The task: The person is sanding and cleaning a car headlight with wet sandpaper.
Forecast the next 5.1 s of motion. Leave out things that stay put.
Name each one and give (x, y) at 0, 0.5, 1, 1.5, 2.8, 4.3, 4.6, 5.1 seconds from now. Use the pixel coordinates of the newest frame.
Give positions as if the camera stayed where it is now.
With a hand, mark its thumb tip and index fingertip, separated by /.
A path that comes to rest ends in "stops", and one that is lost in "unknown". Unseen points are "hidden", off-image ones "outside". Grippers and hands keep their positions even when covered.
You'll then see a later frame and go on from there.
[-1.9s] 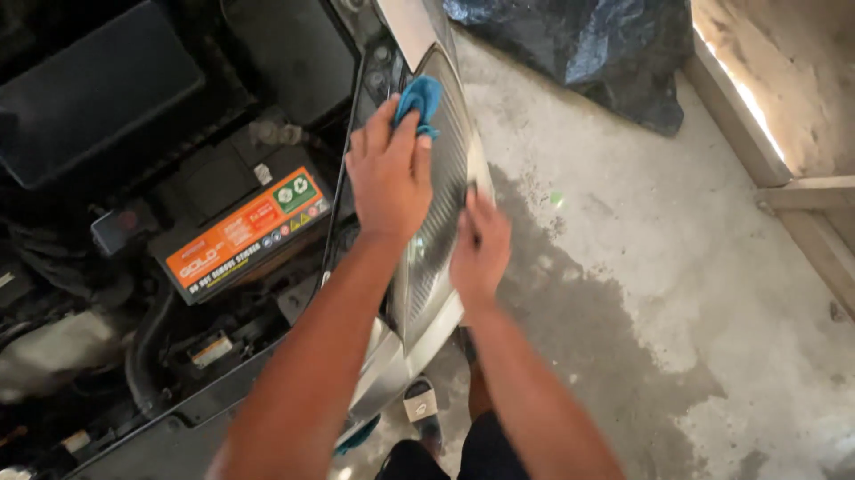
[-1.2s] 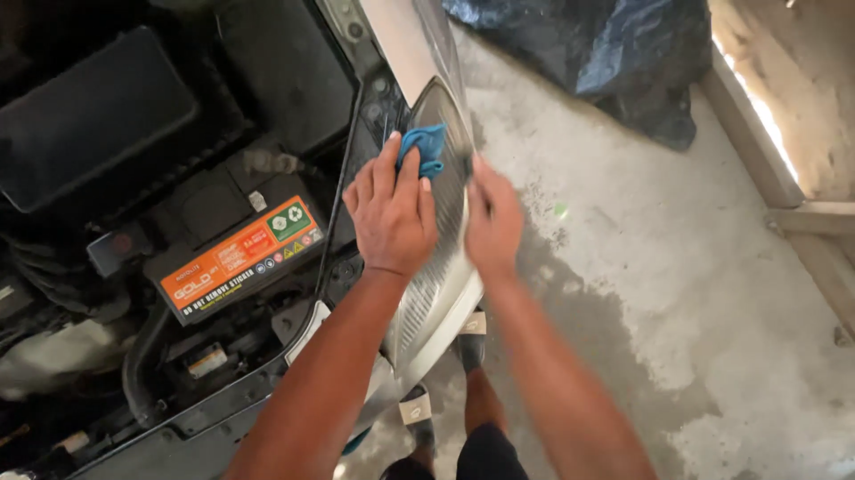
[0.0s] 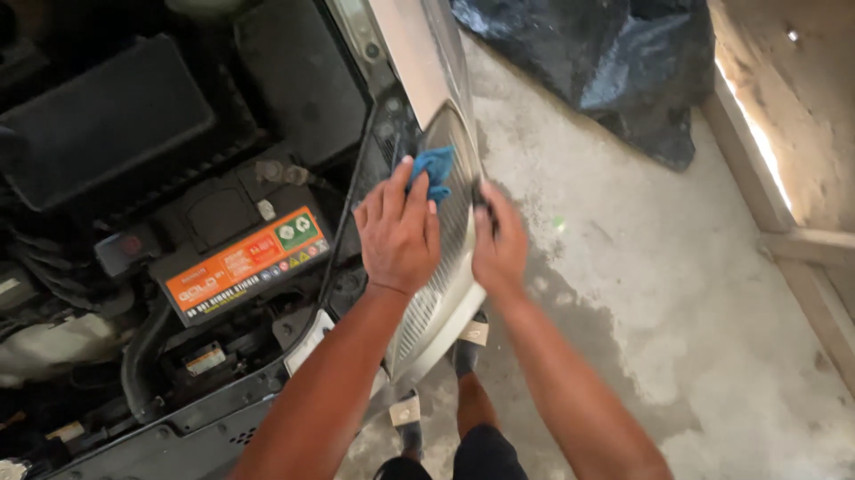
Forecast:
dark folded sandpaper: (480, 200) (484, 174) (485, 174) (475, 147) (471, 130) (499, 214) (495, 209) (499, 225)
right hand: (482, 213)/(487, 189) (479, 179)/(483, 149) (482, 177)/(483, 158) (473, 153)/(471, 131) (471, 140)/(469, 121) (492, 218)/(492, 204) (490, 203)/(490, 188) (486, 222)/(489, 204)

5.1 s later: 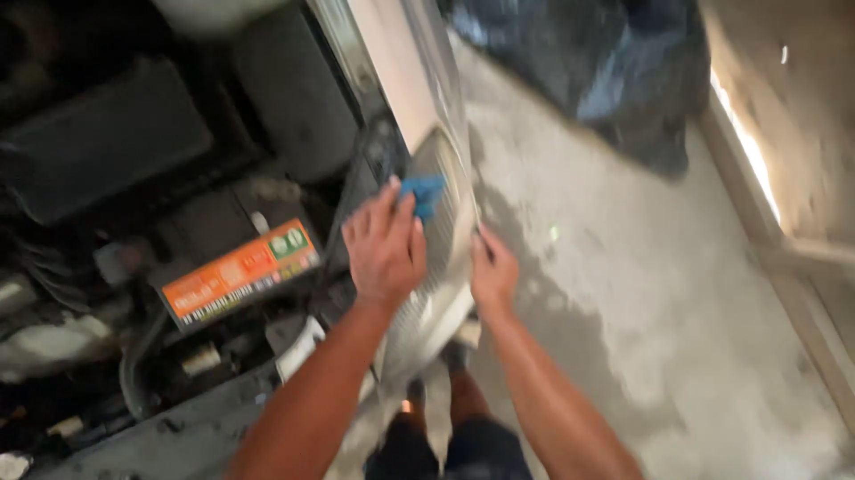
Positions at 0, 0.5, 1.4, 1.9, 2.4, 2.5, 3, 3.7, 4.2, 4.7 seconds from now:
blue cloth: (422, 195) (418, 199) (430, 202) (421, 196) (418, 190) (423, 194) (419, 194) (457, 213) (471, 162) (411, 348)
dark folded sandpaper: (482, 240) (463, 246) (479, 214) (485, 226) (476, 192) (460, 164) (461, 168) (545, 298) (552, 319) (563, 334)
left hand: (416, 230)/(407, 200) (416, 227)/(408, 196) (417, 226)/(414, 200) (415, 222)/(401, 192) (418, 228)/(404, 197) (417, 223)/(403, 192) (416, 218)/(403, 187) (494, 237)/(484, 209) (488, 210)/(464, 146) (415, 365)/(429, 339)
right hand: (470, 237)/(473, 219) (457, 244)/(462, 225) (476, 218)/(477, 200) (480, 227)/(483, 214) (473, 199)/(474, 187) (462, 163)/(462, 145) (460, 176)/(460, 158) (548, 278)/(544, 267) (555, 303)/(552, 292) (567, 314)/(563, 301)

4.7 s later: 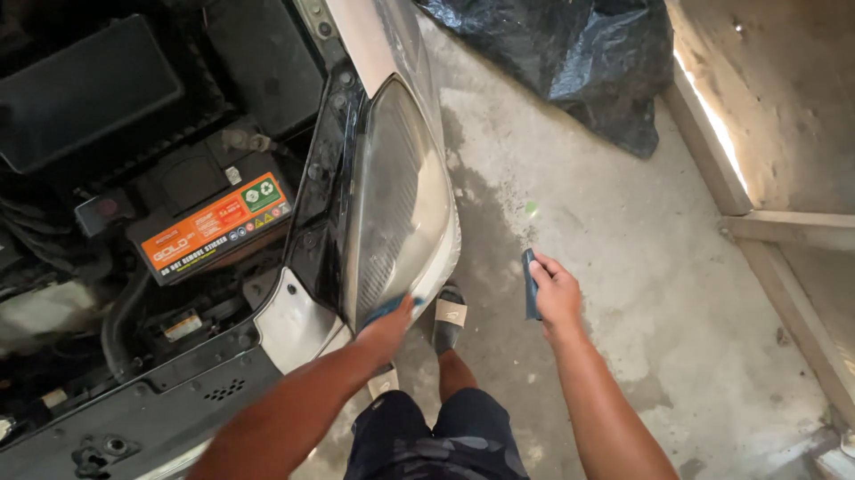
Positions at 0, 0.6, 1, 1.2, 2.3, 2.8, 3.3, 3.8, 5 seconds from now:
blue cloth: (390, 311) (383, 307) (351, 287) (335, 270) (334, 238) (331, 239) (335, 240) (362, 162) outside
dark folded sandpaper: (532, 284) (489, 347) (445, 370) (422, 332) (391, 261) (400, 260) (408, 260) (417, 260) outside
left hand: (393, 327)/(407, 302) (391, 344)/(398, 318) (333, 322)/(350, 292) (332, 300)/(328, 268) (333, 269)/(324, 235) (332, 269)/(320, 235) (335, 267)/(325, 234) (358, 192)/(354, 164) outside
right hand: (534, 264)/(531, 254) (492, 328)/(491, 314) (451, 353)/(453, 341) (431, 315)/(439, 305) (379, 276)/(378, 254) (372, 261)/(364, 241) (382, 251)/(366, 228) (412, 270)/(420, 251) outside/(510, 471)

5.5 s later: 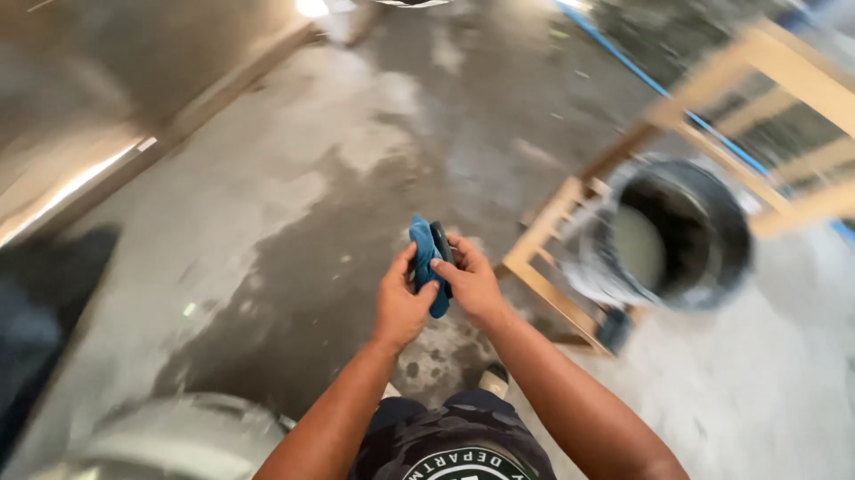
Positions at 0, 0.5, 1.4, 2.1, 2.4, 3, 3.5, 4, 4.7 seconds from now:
blue cloth: (426, 263) (661, 283) (672, 226) (621, 253) (602, 262) (764, 201) (660, 234) (645, 248) (702, 213)
dark folded sandpaper: (442, 249) (695, 273) (675, 256) (671, 241) (670, 234) (735, 225) (672, 261) (654, 276) (747, 220)
left hand: (436, 282)/(418, 243) (663, 277)/(654, 272) (668, 225)/(660, 205) (572, 267)/(565, 267) (616, 230)/(621, 246) (781, 221)/(763, 221) (675, 223)/(661, 219) (641, 253)/(638, 250) (713, 199)/(711, 200)
right hand: (435, 262)/(435, 239) (690, 285)/(688, 265) (676, 255)/(677, 257) (579, 283)/(576, 286) (673, 232)/(667, 228) (736, 239)/(717, 230) (678, 258)/(670, 257) (661, 273)/(653, 275) (746, 219)/(738, 215)

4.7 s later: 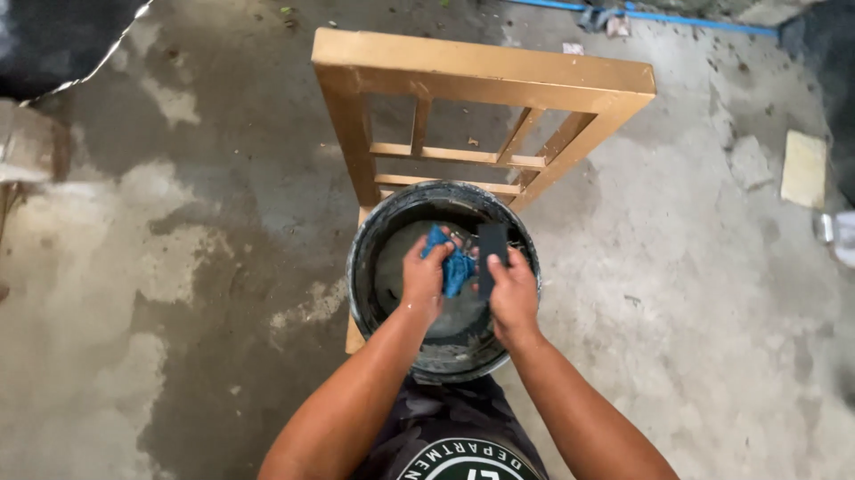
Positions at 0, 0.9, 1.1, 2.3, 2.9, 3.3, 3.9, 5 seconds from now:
blue cloth: (450, 263) (473, 307) (400, 332) outside outside outside outside outside
dark folded sandpaper: (492, 255) (493, 329) (440, 347) outside outside outside outside outside
left hand: (449, 244)/(455, 234) (463, 299)/(451, 292) (405, 325)/(400, 326) outside outside outside outside outside
right hand: (489, 257)/(482, 250) (484, 297)/(467, 298) (433, 330)/(416, 330) outside outside outside outside outside

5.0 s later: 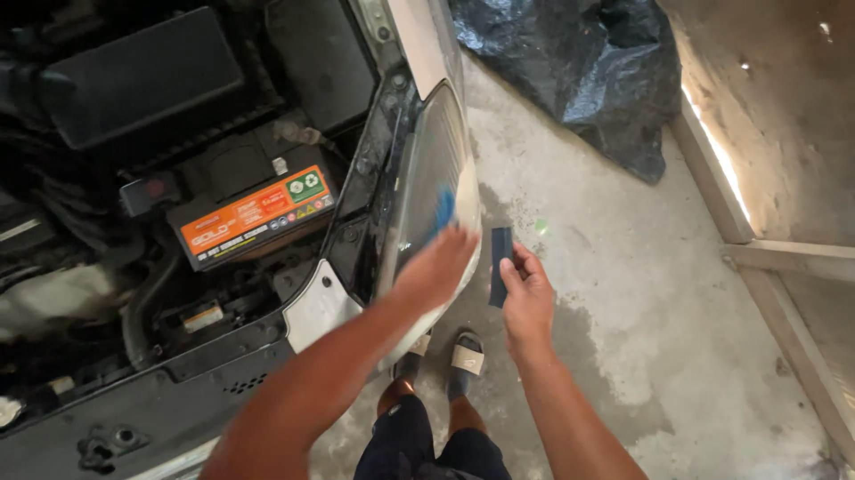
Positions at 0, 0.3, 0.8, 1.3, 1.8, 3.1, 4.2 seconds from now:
blue cloth: (444, 213) (425, 139) (452, 273) (412, 192) (391, 307) (361, 201) (357, 201)
dark folded sandpaper: (501, 267) (506, 286) (523, 296) (508, 311) (501, 325) (427, 199) (425, 137)
left hand: (454, 263)/(469, 228) (462, 190)/(468, 164) (447, 311)/(456, 288) (457, 242)/(472, 209) (397, 344)/(421, 318) (366, 230)/(360, 197) (364, 228)/(357, 195)
right hand: (504, 264)/(507, 245) (509, 283)/(513, 265) (526, 292)/(529, 274) (513, 309)/(517, 291) (504, 322)/(508, 304) (423, 223)/(421, 206) (431, 171)/(426, 148)

